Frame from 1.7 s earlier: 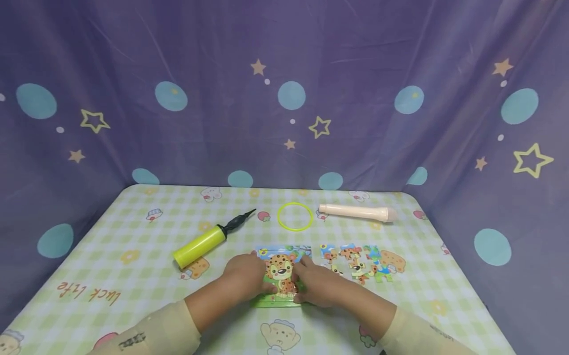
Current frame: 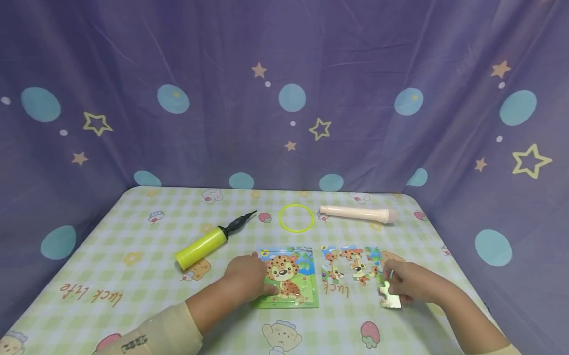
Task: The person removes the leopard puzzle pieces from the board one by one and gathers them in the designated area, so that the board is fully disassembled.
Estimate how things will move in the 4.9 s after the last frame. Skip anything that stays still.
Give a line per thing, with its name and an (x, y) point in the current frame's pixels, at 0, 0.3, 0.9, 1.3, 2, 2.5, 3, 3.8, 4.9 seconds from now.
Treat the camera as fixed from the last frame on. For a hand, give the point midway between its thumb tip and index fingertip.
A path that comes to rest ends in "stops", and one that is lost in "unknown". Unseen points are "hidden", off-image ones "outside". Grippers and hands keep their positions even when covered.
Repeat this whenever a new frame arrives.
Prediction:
leopard body puzzle piece: (287, 292) (287, 292) (287, 292) (287, 292) (283, 292) (281, 291) (280, 290) (338, 274) (363, 294)
right hand: (378, 286) (382, 285) (362, 270) (306, 268) (283, 298) (283, 298) (283, 293) (337, 269) (359, 287)

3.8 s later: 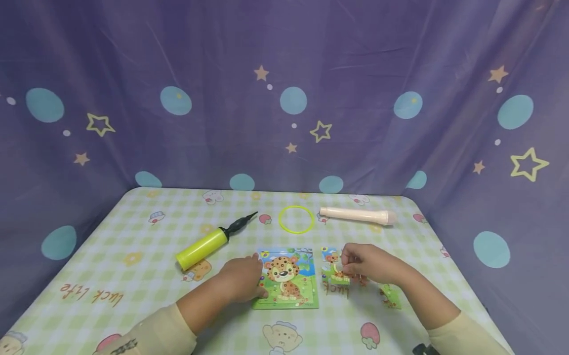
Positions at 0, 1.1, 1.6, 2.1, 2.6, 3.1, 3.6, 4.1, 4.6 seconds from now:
leopard body puzzle piece: (339, 275) (363, 295) (369, 294) (369, 294) (369, 294) (369, 294) (369, 294) (369, 294) hidden
green grass puzzle piece: (269, 295) (269, 295) (269, 295) (269, 295) (261, 293) (264, 291) (278, 282) (325, 283) (334, 297)
right hand: (338, 269) (359, 288) (310, 271) (263, 285) (260, 294) (260, 286) (276, 271) (318, 271) (326, 288)

